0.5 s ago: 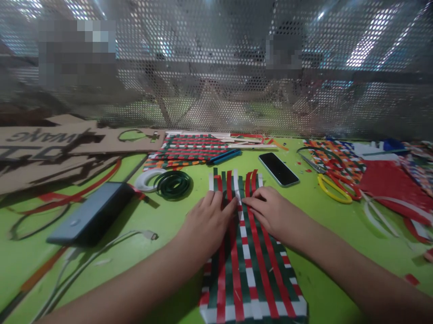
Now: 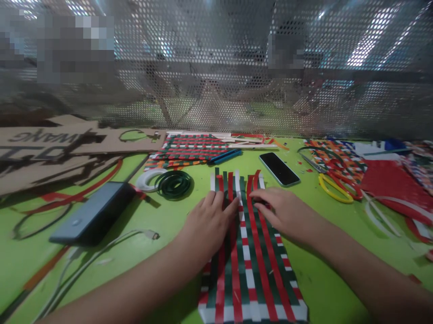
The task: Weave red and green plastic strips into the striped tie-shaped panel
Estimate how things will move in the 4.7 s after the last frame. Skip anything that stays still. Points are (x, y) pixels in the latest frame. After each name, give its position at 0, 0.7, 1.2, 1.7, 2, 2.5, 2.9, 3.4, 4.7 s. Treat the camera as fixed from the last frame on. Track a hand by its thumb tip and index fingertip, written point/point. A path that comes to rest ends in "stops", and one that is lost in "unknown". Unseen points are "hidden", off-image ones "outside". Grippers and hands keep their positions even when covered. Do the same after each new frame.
left hand: (225, 214)/(238, 197) (225, 215)/(238, 198) (225, 214)/(239, 197) (226, 207)/(225, 202) (217, 200)/(196, 216) (226, 224)/(197, 235) (197, 178)/(183, 179) (189, 186)/(179, 166) unknown
right hand: (259, 203)/(249, 200) (263, 201)/(269, 198) (263, 202)/(277, 203) (264, 195)/(276, 203) (286, 170)/(291, 182) (332, 168)/(330, 172) (333, 167)/(331, 168) (327, 168)/(328, 172) (319, 166)/(318, 169)

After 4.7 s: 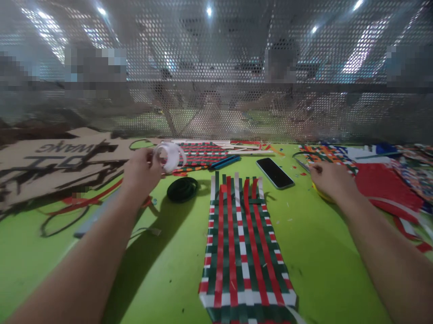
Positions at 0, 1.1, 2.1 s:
right hand: (311, 169)/(310, 172) (299, 208)/(298, 200) (256, 204)/(261, 206)

